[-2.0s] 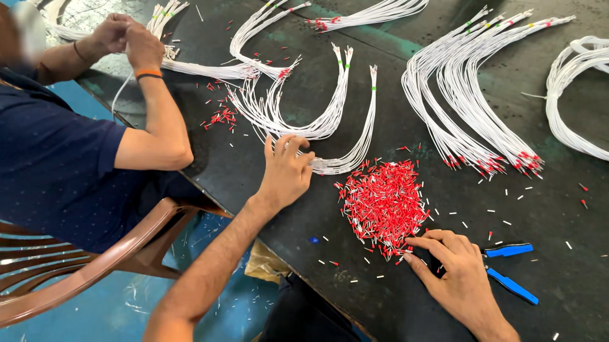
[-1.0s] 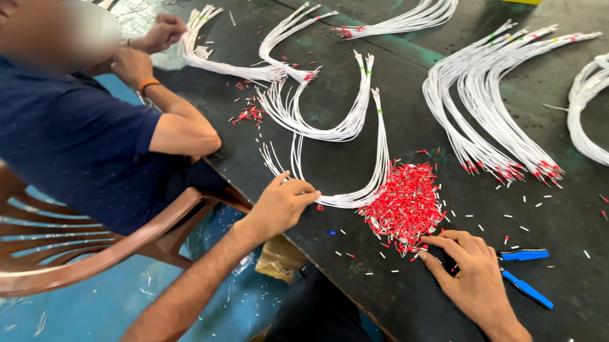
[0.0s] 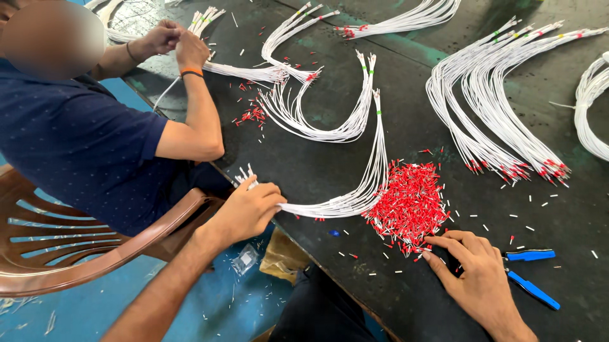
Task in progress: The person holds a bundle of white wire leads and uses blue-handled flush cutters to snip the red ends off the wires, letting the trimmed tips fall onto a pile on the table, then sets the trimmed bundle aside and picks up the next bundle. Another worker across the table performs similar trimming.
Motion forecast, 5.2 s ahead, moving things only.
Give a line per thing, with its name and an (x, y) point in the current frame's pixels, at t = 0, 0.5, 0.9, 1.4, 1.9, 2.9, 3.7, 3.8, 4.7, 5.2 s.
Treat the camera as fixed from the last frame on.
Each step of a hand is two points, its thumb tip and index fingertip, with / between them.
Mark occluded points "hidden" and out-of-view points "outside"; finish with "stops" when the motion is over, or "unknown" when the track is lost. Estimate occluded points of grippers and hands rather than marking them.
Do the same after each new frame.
white wire bundle with one green band: (350, 203) (348, 206) (346, 207) (366, 232) (400, 202) (394, 120) (316, 236) (318, 236) (307, 224) (305, 226)
left hand: (277, 211)/(282, 204) (258, 231)/(278, 209) (259, 235)/(273, 214) (302, 264)/(318, 237) (483, 262)/(509, 250) (379, 132)/(383, 127) (425, 275)/(419, 278) (431, 274)/(432, 278) (439, 283)/(436, 298) (440, 243)/(441, 259)
right hand: (427, 258)/(430, 240) (426, 258)/(428, 240) (426, 256)/(428, 240) (405, 274)/(416, 249) (441, 255)/(448, 241) (431, 250)/(422, 232) (440, 254)/(418, 239) (454, 252)/(433, 231) (553, 270)/(472, 214) (460, 246)/(454, 238)

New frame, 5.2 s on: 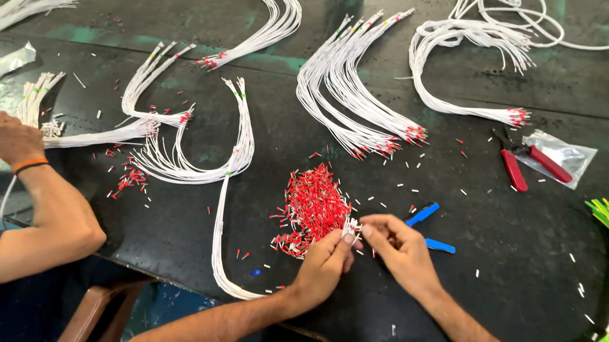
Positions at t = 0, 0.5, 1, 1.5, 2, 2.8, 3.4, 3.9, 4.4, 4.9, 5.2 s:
white wire bundle with one green band: (222, 279) (224, 268) (224, 269) (223, 258) (221, 262) (223, 264) (222, 260) (221, 264) (221, 262) (220, 267) (222, 261)
left hand: (350, 238)/(357, 251) (366, 254)/(371, 261) (367, 268)/(367, 276) (357, 254)/(362, 263) (362, 278)/(358, 284) (365, 275)/(370, 278) (365, 280)/(360, 284) (360, 277)/(369, 281) (363, 280)/(370, 285) (362, 282)/(371, 286) (365, 279)/(377, 277)
right hand: (368, 232)/(363, 225) (380, 249)/(375, 248) (387, 265)/(384, 258) (381, 258)/(377, 253) (450, 209)/(443, 210) (385, 272)/(380, 260) (380, 260)/(383, 248) (396, 261)/(383, 236) (382, 266)/(381, 259) (421, 229)/(422, 226) (393, 265)/(388, 232)

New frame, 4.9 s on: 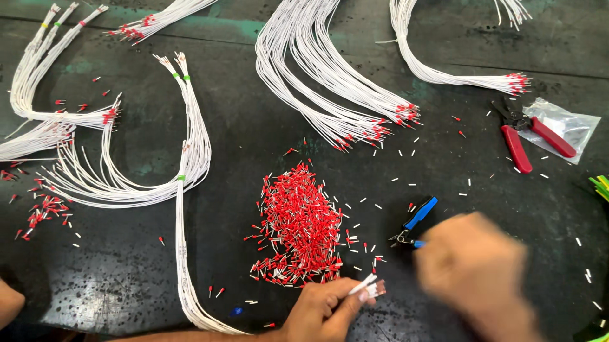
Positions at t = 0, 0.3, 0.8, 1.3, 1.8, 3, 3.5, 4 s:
right hand: (429, 234)/(430, 232) (401, 282)/(392, 245) (383, 294)/(382, 282) (383, 291)/(397, 294) (406, 276)/(395, 253) (377, 295)/(374, 283) (382, 289)/(380, 280) (439, 243)/(432, 231)

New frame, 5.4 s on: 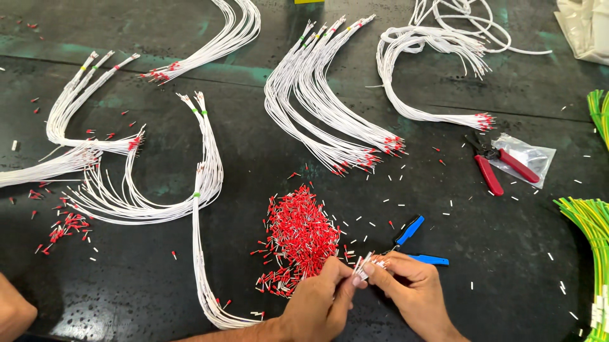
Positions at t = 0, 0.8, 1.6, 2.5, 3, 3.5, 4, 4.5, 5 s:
blue-handled flush cutters: (409, 245) (411, 246) (406, 232) (383, 259) (379, 268) stops
left hand: (351, 281)/(349, 278) (349, 272)/(349, 283) (336, 252)/(346, 265) (342, 259)/(350, 247) (347, 262)/(354, 254) (348, 262)/(359, 249) (347, 264)/(358, 248) stops
right hand: (370, 269)/(362, 271) (401, 262)/(408, 224) (399, 244)/(397, 217) (368, 264)/(367, 231) (362, 271)/(366, 241) (365, 270)/(366, 238) stops

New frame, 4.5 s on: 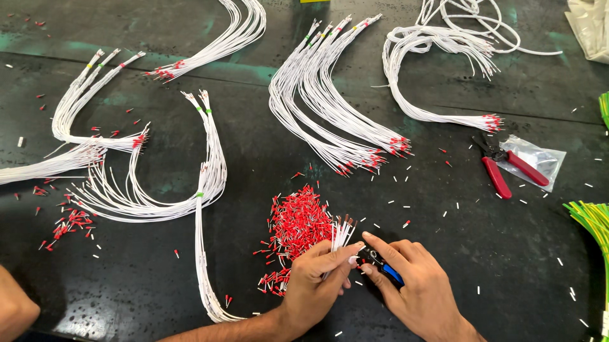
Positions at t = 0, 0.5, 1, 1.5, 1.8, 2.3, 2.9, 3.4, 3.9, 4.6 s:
blue-handled flush cutters: (383, 268) (383, 267) (381, 268) (388, 287) (397, 272) (400, 280) (398, 274) (391, 281) stops
left hand: (350, 263)/(362, 246) (346, 265)/(360, 246) (345, 267)/(358, 246) (337, 251)/(348, 242) (350, 260)/(355, 252) (361, 278)/(363, 267) (356, 267)/(358, 267) stops
right hand: (367, 271)/(368, 235) (365, 272)/(365, 236) (363, 274)/(364, 237) (369, 292)/(355, 276) (376, 270)/(374, 240) (376, 274)/(380, 266) (380, 273)/(380, 244) (387, 285)/(374, 252) (386, 285)/(372, 250) (378, 282)/(371, 250)

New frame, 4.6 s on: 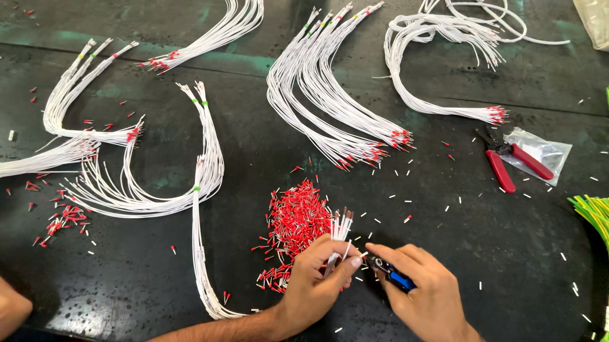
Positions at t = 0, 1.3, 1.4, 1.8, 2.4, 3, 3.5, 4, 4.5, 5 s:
blue-handled flush cutters: (390, 273) (392, 280) (392, 280) (393, 282) (393, 280) (392, 289) (405, 278) (410, 281) (401, 269) (398, 282)
left hand: (355, 264)/(356, 260) (358, 272)/(359, 263) (358, 272)/(359, 263) (358, 274)/(360, 266) (359, 274)/(359, 265) (357, 269)/(362, 264) (362, 278)/(365, 273) (366, 282)/(370, 282) (369, 282)/(368, 282) (362, 275)/(363, 267)
right hand: (379, 275)/(372, 243) (379, 280)/(372, 248) (378, 280)/(371, 249) (380, 281)/(371, 253) (382, 281)/(373, 250) (374, 294)/(358, 283) (380, 276)/(380, 267) (382, 276)/(383, 267) (381, 273)/(379, 276) (387, 280)/(377, 250)

